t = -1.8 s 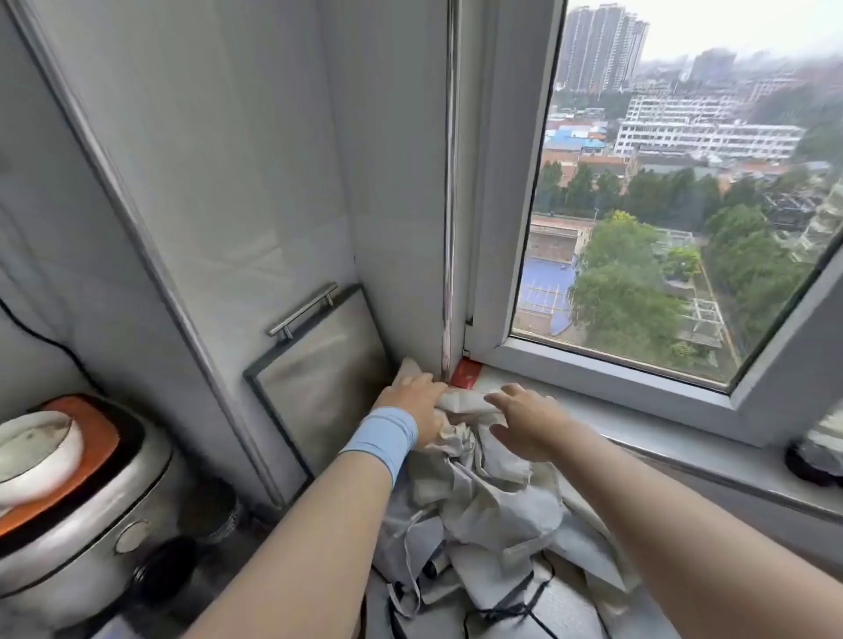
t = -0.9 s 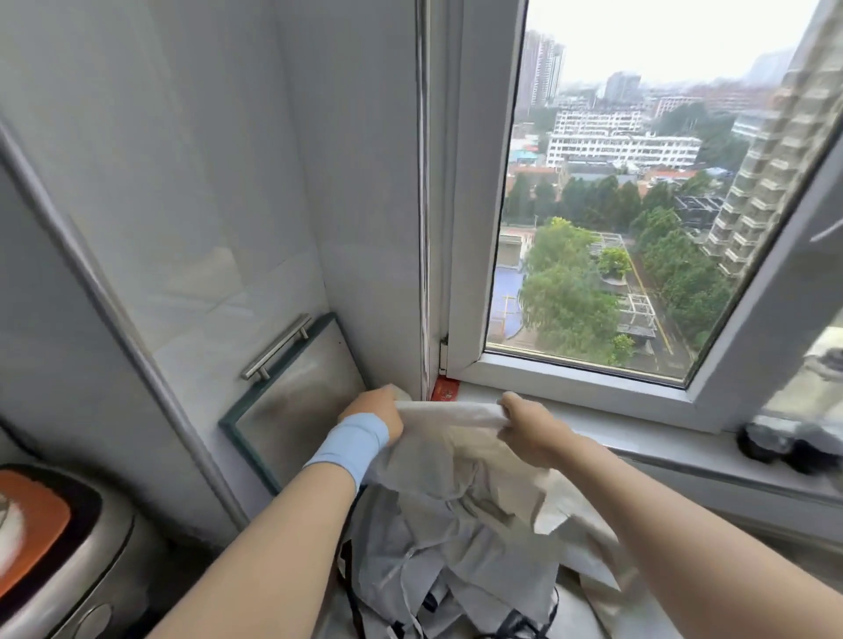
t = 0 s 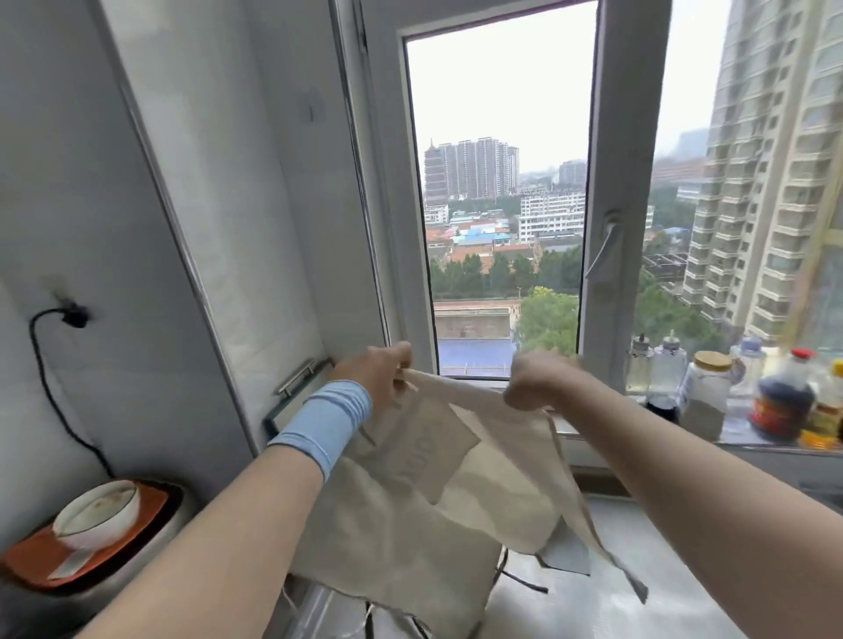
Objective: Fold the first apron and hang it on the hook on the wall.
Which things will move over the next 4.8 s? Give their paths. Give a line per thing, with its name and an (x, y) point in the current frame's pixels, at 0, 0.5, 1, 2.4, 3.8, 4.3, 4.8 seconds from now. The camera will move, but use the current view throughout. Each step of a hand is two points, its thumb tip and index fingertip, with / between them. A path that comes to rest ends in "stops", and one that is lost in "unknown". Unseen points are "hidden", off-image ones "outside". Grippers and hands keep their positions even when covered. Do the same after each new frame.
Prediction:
beige apron with utensil print: (428, 494) outside outside outside (511, 615) (536, 525) (532, 581)
left hand: (404, 377)/(402, 367) (366, 534)/(356, 430) (396, 537)/(414, 452) (350, 448)/(387, 387) (465, 422)/(491, 423) (516, 458)/(500, 433) (511, 569)/(508, 540)
right hand: (514, 386)/(511, 369) (425, 463)/(393, 449) (472, 478)/(410, 497) (418, 478)/(430, 453) (596, 412)/(578, 416) (552, 443)/(558, 436) (546, 570)/(560, 538)

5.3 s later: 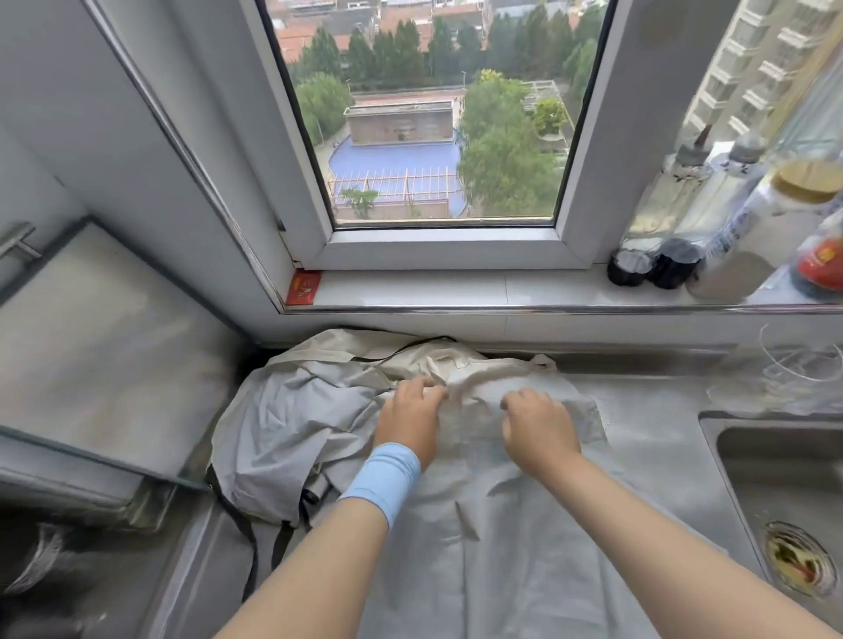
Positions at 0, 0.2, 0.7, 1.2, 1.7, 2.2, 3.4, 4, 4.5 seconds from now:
beige apron with utensil print: (487, 540) (449, 489) (449, 489) (449, 489) (449, 489) (449, 489) (487, 543) (492, 525) (509, 518)
pile of aprons with black straps: (310, 422) (309, 412) (304, 399) (235, 401) (247, 405) (266, 402) (271, 410) stops
left hand: (432, 416)/(447, 393) (394, 421)/(406, 389) (282, 336)/(307, 330) (283, 363)/(284, 312) (259, 362)/(239, 320) (299, 418)/(290, 357) (441, 487)/(452, 446) (447, 398)/(451, 391) (466, 403)/(491, 358)
right hand: (514, 418)/(508, 414) (429, 411)/(404, 389) (376, 396)/(403, 362) (278, 385)/(272, 390) (280, 359)/(326, 353) (296, 382)/(310, 339) (473, 448)/(488, 423) (520, 403)/(536, 385) (509, 407)/(497, 402)

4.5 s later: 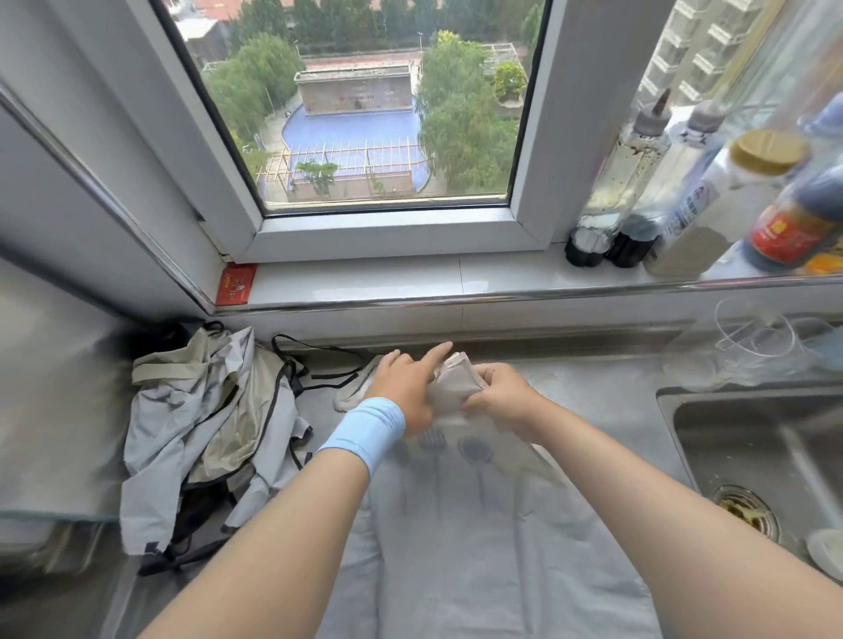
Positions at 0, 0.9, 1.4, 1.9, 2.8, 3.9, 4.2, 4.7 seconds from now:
beige apron with utensil print: (468, 547) outside outside (435, 613) (447, 558) (491, 544) (483, 570) outside
left hand: (424, 405)/(449, 353) (385, 503)/(400, 500) (362, 510)/(369, 459) (332, 449)/(339, 446) (374, 463)/(368, 429) (362, 591)/(359, 542) outside outside
right hand: (469, 409)/(456, 403) (511, 478)/(478, 481) (498, 447)/(498, 458) (496, 440)/(496, 440) (476, 458)/(500, 425) (426, 570)/(423, 527) outside/(417, 591) outside

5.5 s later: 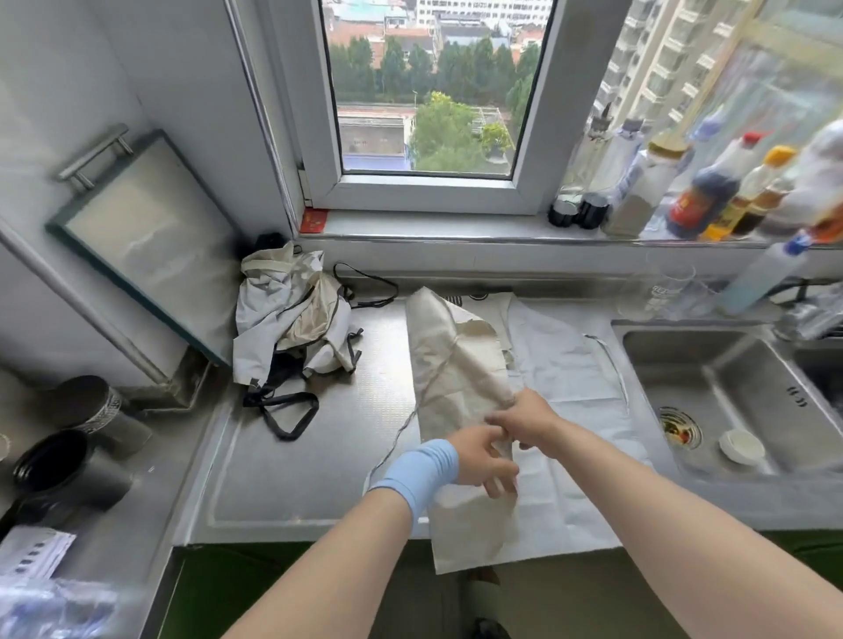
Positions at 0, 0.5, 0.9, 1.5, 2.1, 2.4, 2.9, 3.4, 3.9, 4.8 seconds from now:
beige apron with utensil print: (507, 422) (507, 414) (494, 409) (481, 384) (468, 383) (465, 385) (478, 400) (500, 406) (507, 408) (455, 417)
left hand: (517, 466)/(515, 442) (455, 379)/(448, 354) (431, 402)/(423, 390) (402, 286)/(403, 262) (409, 348)/(396, 315) (415, 356)/(396, 311) (447, 388)/(432, 358) (496, 410)/(491, 383) (555, 462)/(534, 425) (408, 458)/(403, 455)
right hand: (487, 420)/(497, 425) (516, 386)/(500, 360) (481, 373)/(470, 356) (467, 310)/(464, 321) (439, 337)/(440, 312) (450, 342)/(446, 322) (453, 349)/(451, 333) (562, 411)/(548, 392) (581, 430)/(601, 428) (469, 436)/(456, 430)

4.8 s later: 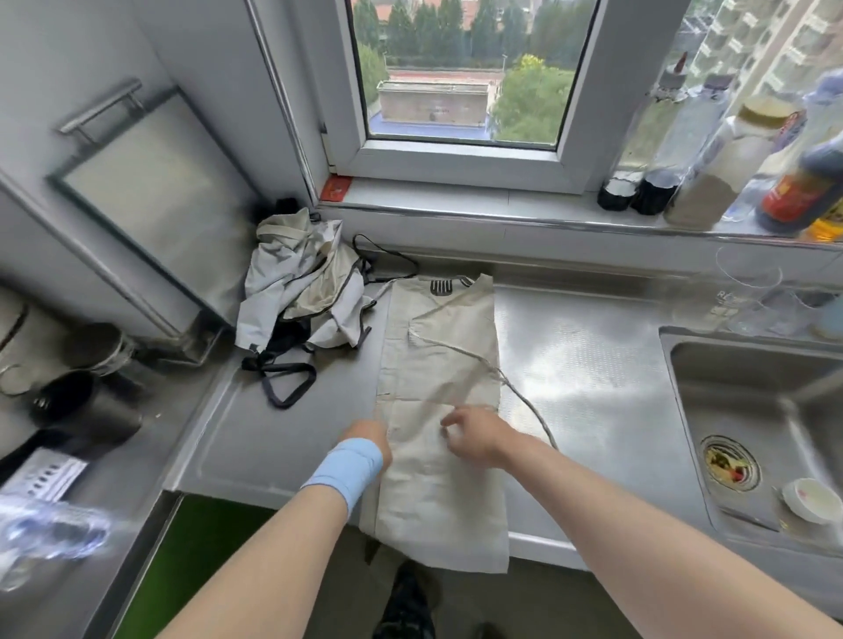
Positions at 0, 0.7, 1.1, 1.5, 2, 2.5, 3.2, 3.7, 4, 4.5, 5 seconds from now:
beige apron with utensil print: (441, 415) (443, 406) (436, 402) (430, 404) (444, 402) (443, 393) (461, 435) (457, 401) (456, 396) (453, 393) (451, 391)
left hand: (381, 451)/(380, 445) (441, 381)/(443, 393) (388, 356)/(394, 346) (338, 367)/(345, 352) (426, 412)/(422, 370) (443, 479)/(438, 443) (422, 501)/(422, 510) (421, 367)/(425, 338) (449, 397)/(452, 369) (444, 385)/(439, 350) (435, 393)/(434, 356)
right hand: (450, 438)/(441, 429) (486, 390)/(488, 391) (406, 357)/(404, 356) (414, 385)/(411, 360) (464, 420)/(473, 390) (457, 479)/(455, 437) (498, 492)/(513, 501) (498, 357)/(486, 356) (494, 339)/(481, 335) (470, 358)/(471, 324) (462, 369)/(460, 336)

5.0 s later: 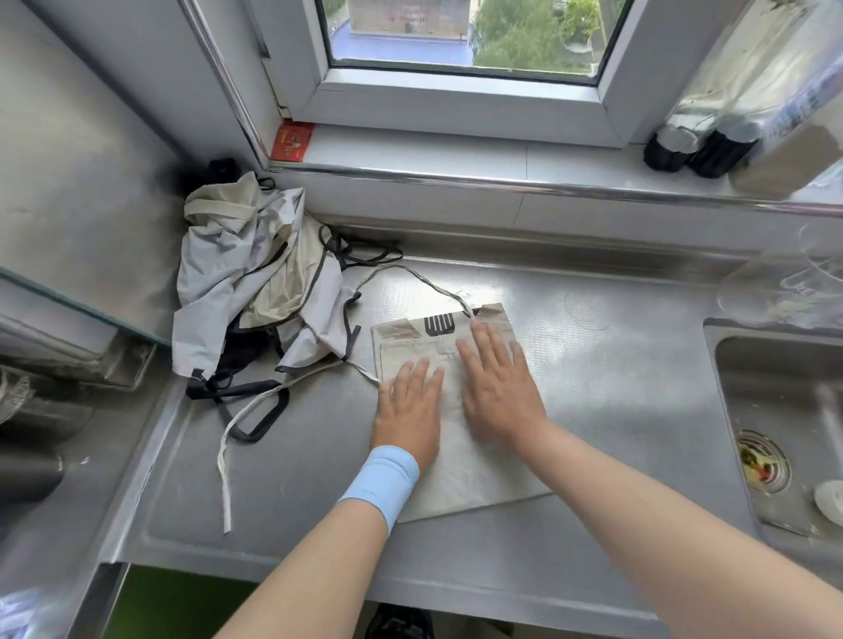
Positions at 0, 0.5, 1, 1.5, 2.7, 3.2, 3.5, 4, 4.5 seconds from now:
beige apron with utensil print: (457, 415) (460, 413) (488, 446) (479, 475) (454, 443) (465, 441) (461, 429) stops
left hand: (437, 418)/(434, 370) (449, 495)/(443, 464) (435, 515)/(438, 512) (411, 465)/(410, 475) (430, 464)/(417, 414) (453, 512)/(429, 474) (419, 446)/(406, 447) (420, 451)/(441, 426) (427, 479)/(425, 462)
right hand: (470, 385)/(466, 342) (514, 509)/(491, 466) (506, 520)/(507, 500) (529, 435)/(526, 439) (485, 438)/(481, 391) (520, 469)/(520, 460) (512, 420)/(510, 422) (516, 431)/(490, 418) (521, 464)/(524, 457)

